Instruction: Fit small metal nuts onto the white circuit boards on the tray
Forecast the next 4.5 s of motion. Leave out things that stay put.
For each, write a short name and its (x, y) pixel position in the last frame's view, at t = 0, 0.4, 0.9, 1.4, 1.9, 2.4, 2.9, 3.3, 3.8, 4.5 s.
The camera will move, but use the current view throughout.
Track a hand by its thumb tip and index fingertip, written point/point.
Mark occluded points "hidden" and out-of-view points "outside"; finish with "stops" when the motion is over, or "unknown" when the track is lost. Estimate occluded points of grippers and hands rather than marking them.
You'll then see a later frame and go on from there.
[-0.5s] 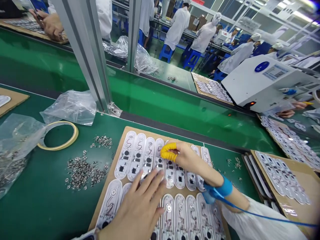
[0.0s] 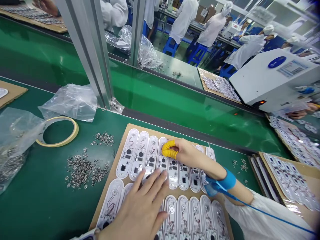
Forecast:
small metal nut: hidden hidden (235, 173) (233, 187) (198, 235) (192, 236) (192, 178) (173, 156) (172, 153) hidden
left hand: (168, 212)/(174, 184) (169, 210)/(172, 184) (172, 221)/(176, 188) outside/(193, 222) (202, 237)/outside (200, 239)/outside (187, 212)/(191, 211) (182, 236)/(186, 190) outside/(187, 189) (181, 237)/(188, 191)
right hand: (162, 153)/(164, 158) (163, 152)/(160, 155) (233, 175)/(230, 172) (234, 192)/(229, 189) outside outside (190, 190)/(185, 184) (173, 160)/(171, 159) (178, 156)/(171, 157) (249, 173)/(245, 170)

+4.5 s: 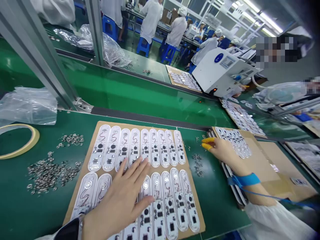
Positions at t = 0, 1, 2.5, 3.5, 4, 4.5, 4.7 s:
small metal nut: (202, 143) (169, 184) (152, 139) hidden hidden hidden hidden
left hand: (151, 201)/(154, 165) (169, 183)/(174, 190) (162, 203)/(159, 167) (164, 210)/(167, 174) (163, 228)/(174, 194) (160, 226)/(169, 191) (159, 225)/(169, 192)
right hand: (204, 143)/(202, 142) (177, 186)/(177, 184) (153, 140)/(153, 142) (207, 149)/(208, 150) (207, 148)/(207, 145) (202, 141)/(205, 140) (199, 139)/(200, 139)

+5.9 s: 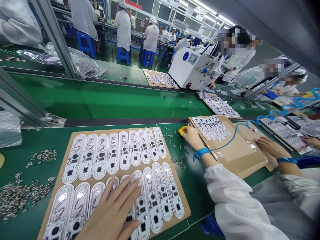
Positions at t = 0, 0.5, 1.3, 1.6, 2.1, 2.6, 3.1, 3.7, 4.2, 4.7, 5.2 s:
small metal nut: (179, 131) (150, 194) (138, 135) (141, 139) (141, 139) (141, 141) hidden hidden hidden hidden hidden
small metal nut: hidden hidden hidden hidden hidden hidden (165, 129) (152, 154) (154, 165) (153, 139) (152, 139)
left hand: (138, 225)/(145, 191) (149, 181)/(148, 209) (141, 183)/(147, 169) (144, 179)/(147, 162) (143, 181)/(148, 161) (144, 180)/(148, 161) (150, 217)/(156, 179) (150, 168)/(153, 162) (153, 166)/(155, 183) (159, 171)/(159, 156) (160, 173)/(159, 155)
right hand: (178, 128)/(181, 131) (169, 210)/(153, 195) (137, 137)/(141, 140) (141, 140)/(144, 143) (140, 140)/(142, 143) (141, 141)/(142, 143) (165, 127)/(167, 126) (154, 157)/(154, 158) (158, 171)/(155, 167) (153, 140)/(154, 140) (151, 141)/(152, 140)

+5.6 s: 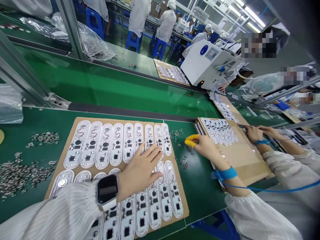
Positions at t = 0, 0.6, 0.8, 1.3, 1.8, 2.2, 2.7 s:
small metal nut: hidden (184, 149) (184, 149) (175, 165) (177, 165) (171, 133) (166, 131)
left hand: (164, 174)/(164, 154) (166, 176)/(169, 164) (166, 176)/(170, 165) (175, 157)/(174, 170) (178, 158)/(174, 170) (170, 151)/(173, 159) (170, 163)/(172, 152)
right hand: (185, 141)/(185, 140) (186, 149)/(186, 149) (185, 150)/(185, 149) (184, 172)/(178, 166) (180, 170)/(179, 164) (170, 137)/(169, 138) (166, 133)/(167, 135)

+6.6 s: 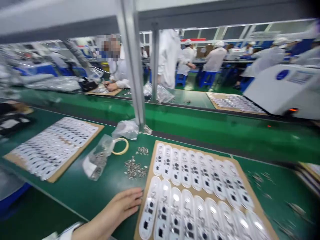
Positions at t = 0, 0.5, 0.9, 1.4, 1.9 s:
left hand: (137, 191)/(140, 190) (139, 189)/(142, 187) (145, 190)/(143, 184) (148, 192)/(147, 185) (156, 202)/(150, 186)

